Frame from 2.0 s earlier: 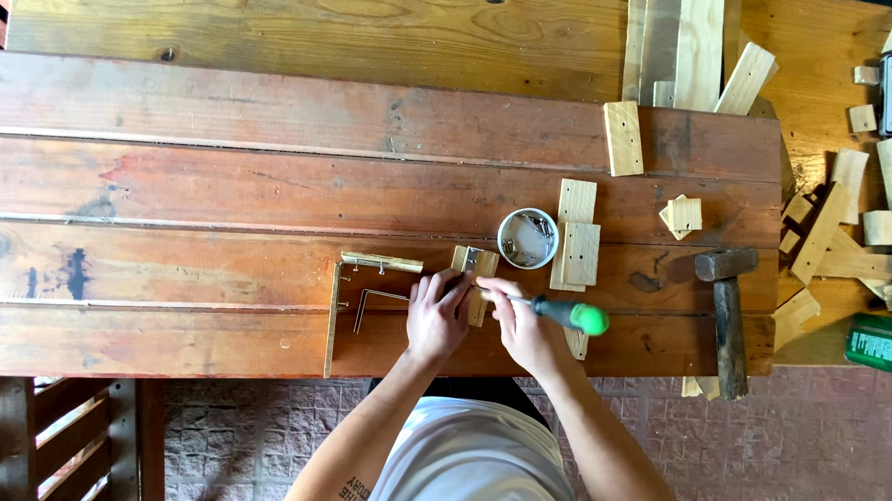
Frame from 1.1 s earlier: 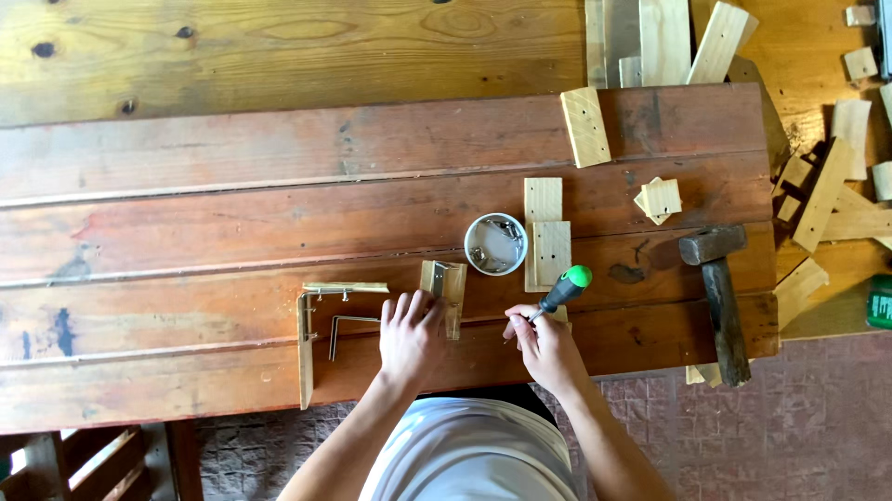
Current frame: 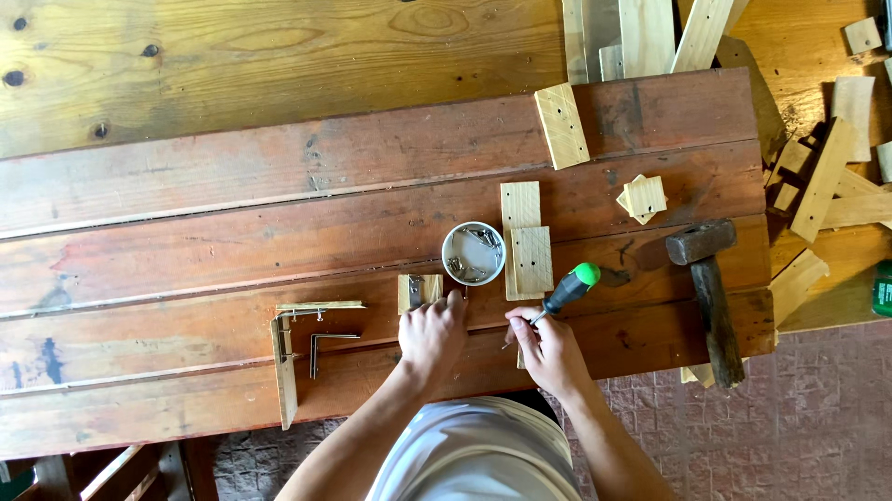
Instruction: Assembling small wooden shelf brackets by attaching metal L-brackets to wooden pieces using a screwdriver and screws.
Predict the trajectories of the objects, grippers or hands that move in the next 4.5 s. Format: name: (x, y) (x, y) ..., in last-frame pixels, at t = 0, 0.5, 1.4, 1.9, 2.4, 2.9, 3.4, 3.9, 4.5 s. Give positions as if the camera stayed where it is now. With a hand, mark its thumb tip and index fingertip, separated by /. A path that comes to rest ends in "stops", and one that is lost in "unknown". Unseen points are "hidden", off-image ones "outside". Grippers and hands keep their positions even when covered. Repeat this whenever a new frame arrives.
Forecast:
green and black screwdriver: (562, 294) (567, 297) (541, 298) (553, 307) (555, 342) (521, 332) (503, 335) (491, 344) (483, 363)
rectangular wooden piece: (432, 288) (432, 288) (432, 288) (432, 288) (430, 312) (441, 331) stops
metal L-bracket: (415, 291) (415, 291) (415, 291) (415, 291) (412, 291) (429, 299) stops
left hand: (457, 314)/(454, 313) (472, 310)/(461, 317) (469, 295)/(463, 284) (469, 280)/(471, 263) (416, 303)/(406, 286) (433, 315)/(435, 305) stops
right hand: (516, 319)/(505, 318) (521, 325)/(510, 324) (496, 321)/(491, 318) (509, 329)/(502, 326) (496, 322)/(486, 316) (459, 319)/(455, 311) (449, 324)/(446, 316) (443, 328)/(434, 315) (442, 340)/(438, 329)

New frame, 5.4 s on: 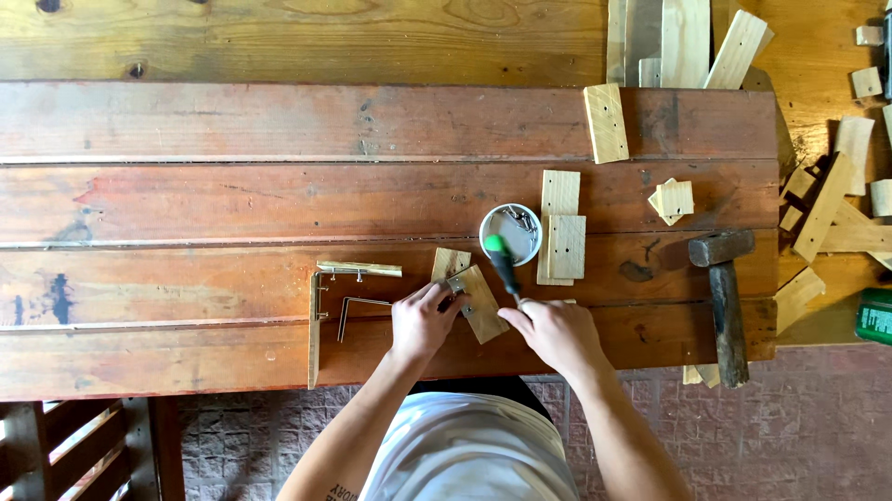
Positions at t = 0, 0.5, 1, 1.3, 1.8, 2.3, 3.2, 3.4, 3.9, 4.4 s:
green and black screwdriver: (507, 276) (483, 265) stops
rectangular wooden piece: (479, 303) (481, 304) (481, 304) (481, 304) (481, 304) (481, 304) (476, 303) (477, 302) (537, 334) (566, 333)
metal L-bracket: (456, 288) (471, 304) (471, 304) (475, 305) (428, 304) (361, 314) (346, 300) stops
left hand: (465, 296)/(454, 296) (486, 253)/(485, 240) (489, 243)/(491, 232) (480, 288)/(472, 275) (413, 340)/(410, 336) (362, 350)/(356, 360) (426, 345)/(421, 342) (456, 335)/(453, 313) (522, 355)/(520, 328) (475, 301)/(462, 270)
right hand: (507, 310)/(527, 327) (505, 305)/(514, 312) (514, 305)/(517, 302) (499, 313)/(498, 309) (454, 324)/(460, 323) (390, 332)/(392, 322) (478, 322)/(488, 315) (481, 326)/(495, 315) (548, 348)/(556, 331) (587, 320)/(589, 309)

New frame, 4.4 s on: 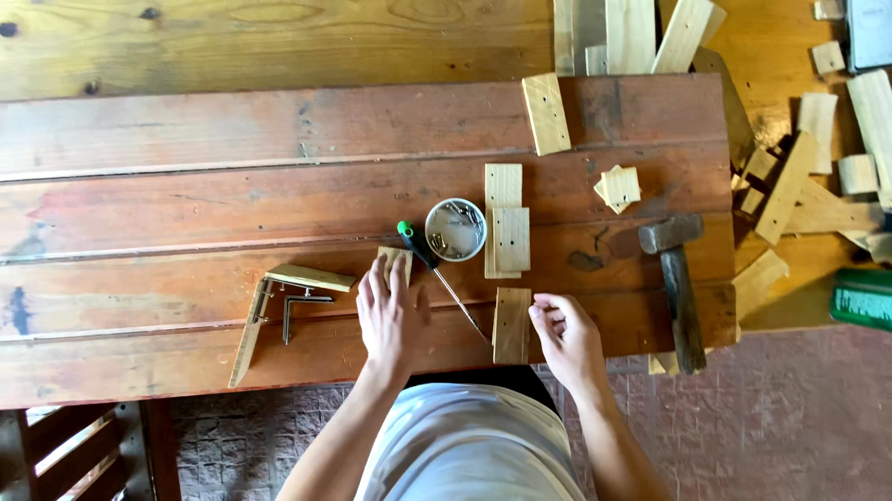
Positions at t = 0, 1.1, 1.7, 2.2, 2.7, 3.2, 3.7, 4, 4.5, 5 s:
small square wooden piece: (394, 264) (514, 236) stops
long wooden piece: (249, 331) (249, 331) (249, 331) (248, 320) (325, 255) (339, 262) (361, 242) (366, 242) (356, 243) (376, 218)
medium wooden piece with holes: (311, 278) (311, 278) (311, 278) (313, 278) (382, 288) (380, 289) (358, 294) (363, 288) (361, 282) (364, 259)
metal L-bracket: (270, 283) (270, 283) (270, 283) (280, 274) (390, 269) (388, 268) (372, 272) (376, 272) (371, 266) (379, 242)
left hand: (425, 296)/(407, 265) (540, 274)/(518, 243) (341, 331)/(312, 308) (232, 363)/(228, 349) (277, 278)/(248, 241) (306, 309)/(279, 284) (327, 292)/(295, 250) (354, 316)/(358, 307) (387, 304)/(383, 287) (382, 282)/(386, 261)
right hand: (534, 310)/(538, 299) (573, 290)/(568, 286) (425, 307)/(425, 303) (337, 289)/(331, 278) (404, 304)/(415, 289) (396, 309)/(407, 293) (389, 309)/(393, 281) (394, 310)/(396, 281) (450, 300)/(462, 283) (411, 260)/(410, 258)

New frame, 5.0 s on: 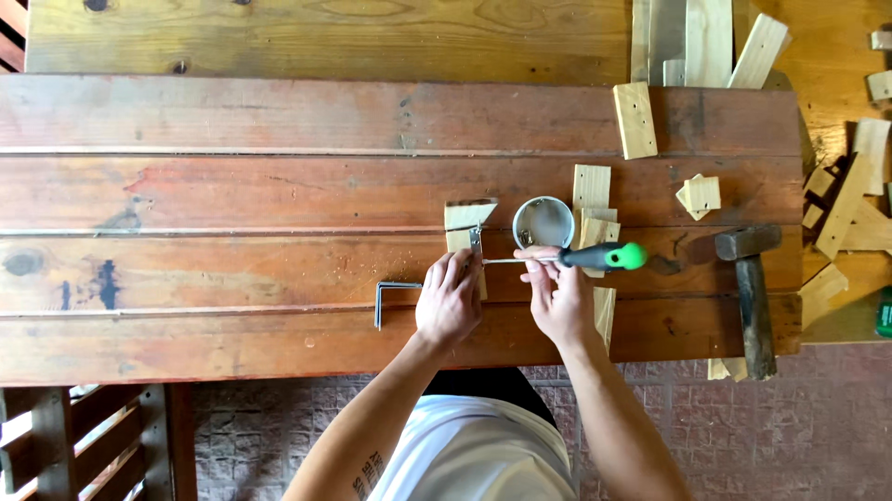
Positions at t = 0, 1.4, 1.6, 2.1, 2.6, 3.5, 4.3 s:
green and black screwdriver: (574, 257) (549, 271) (548, 279) (536, 294) (553, 297) (548, 293) (547, 291)
right hand: (530, 255)/(528, 254) (509, 268)/(509, 263) (512, 273)/(507, 264) (505, 280)/(500, 271) (518, 288)/(507, 278) (511, 278)/(507, 267) (512, 279)/(502, 264)

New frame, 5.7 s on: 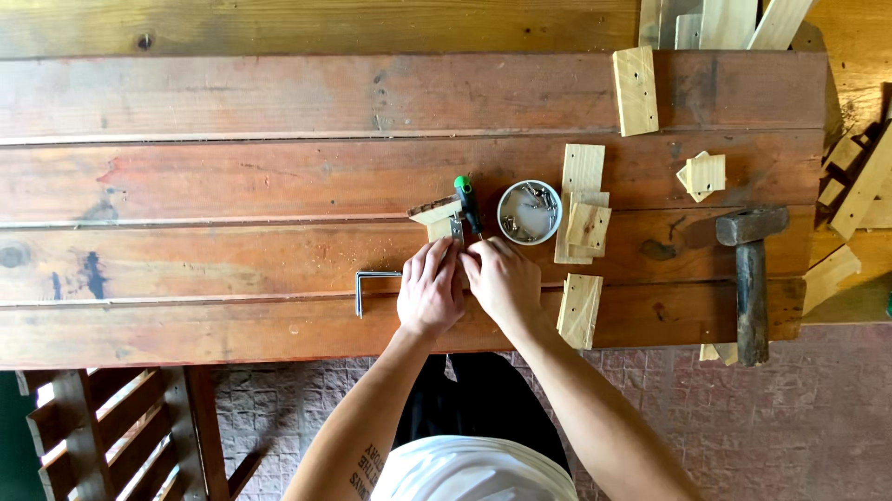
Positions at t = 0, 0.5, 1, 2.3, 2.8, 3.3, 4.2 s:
green and black screwdriver: (474, 223) (474, 223) (475, 226) (553, 271) (522, 274) (536, 276) (482, 230)
long wooden piece: (436, 210) (434, 211) (436, 211) (460, 242) (462, 241) (462, 243) (451, 247)
medium wooden piece with holes: (443, 239) (444, 237) (443, 239) (469, 291) stops
metal L-bracket: (457, 230) (455, 226) (456, 229) (470, 252) (470, 253) (470, 255) (464, 263)
left hand: (457, 268)/(460, 239) (459, 268)/(460, 238) (459, 271)/(463, 244) (468, 285)/(473, 278) (468, 286)/(474, 277) (467, 285)/(475, 276) (472, 284)/(471, 286)
right hand: (464, 266)/(471, 263) (499, 250)/(497, 247) (490, 280)/(496, 271) (494, 262)/(503, 258) (484, 268)/(485, 266) (496, 268)/(488, 246) (473, 268)/(480, 263)

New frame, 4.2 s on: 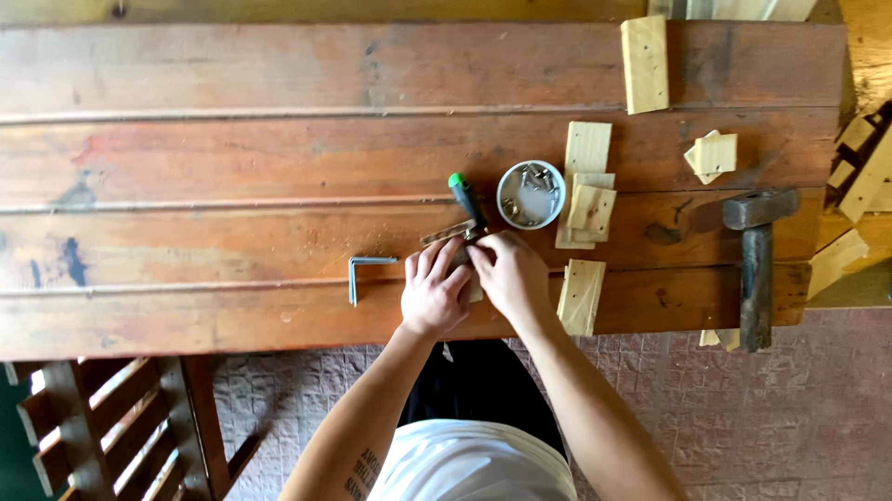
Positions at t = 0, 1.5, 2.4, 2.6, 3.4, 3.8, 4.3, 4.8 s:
green and black screwdriver: (477, 218) (477, 218) (482, 216) (587, 248) (572, 315) (568, 341) (552, 339) (512, 217)
long wooden piece: (447, 232) (540, 248) (463, 287) (471, 284) (483, 278) stops
medium wooden piece with holes: (471, 281) (444, 261) stops
metal L-bracket: (461, 249) (496, 258) (447, 253) (453, 247) (468, 239) stops
left hand: (469, 271)/(468, 273) (493, 282)/(494, 272) (442, 265)/(450, 264) (451, 264)/(457, 266) (463, 257)/(467, 261) (465, 258)/(468, 257) (464, 255)/(468, 260) (460, 257)/(464, 264)
right hand: (471, 253)/(478, 249) (513, 266)/(515, 261) (513, 277)/(514, 266) (517, 278)/(522, 270) (500, 285)/(501, 280) (489, 286)/(502, 287) (489, 290)/(481, 265) (513, 279)/(515, 270)

